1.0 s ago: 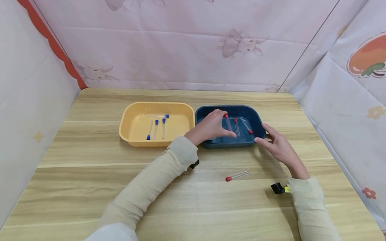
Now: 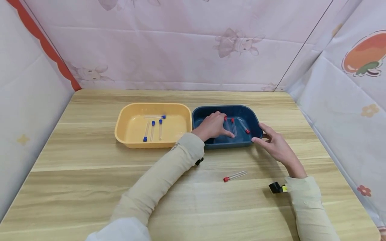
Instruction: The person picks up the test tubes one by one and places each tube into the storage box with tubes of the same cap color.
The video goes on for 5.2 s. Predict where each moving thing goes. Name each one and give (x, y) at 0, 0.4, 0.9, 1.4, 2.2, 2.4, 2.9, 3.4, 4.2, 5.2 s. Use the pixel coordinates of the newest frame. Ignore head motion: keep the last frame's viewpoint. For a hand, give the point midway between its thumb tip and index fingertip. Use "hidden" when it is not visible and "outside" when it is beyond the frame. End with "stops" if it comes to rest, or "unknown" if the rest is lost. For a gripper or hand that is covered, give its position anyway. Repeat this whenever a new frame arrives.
left hand: (227, 126) (227, 128) (226, 130) (225, 129) (224, 125) (225, 124) (229, 124) (232, 131) (239, 148) (235, 169)

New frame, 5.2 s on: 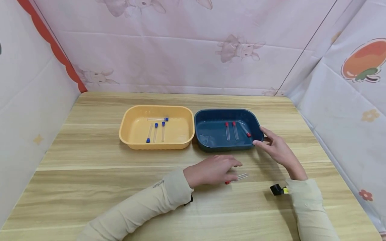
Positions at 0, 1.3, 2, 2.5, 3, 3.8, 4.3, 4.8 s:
red-capped test tube: (238, 178) (238, 177) hidden hidden (234, 175) (231, 177) (235, 174) (235, 160)
left hand: (237, 172) (234, 177) (233, 172) (234, 175) (235, 175) (231, 178) (235, 176) (236, 162)

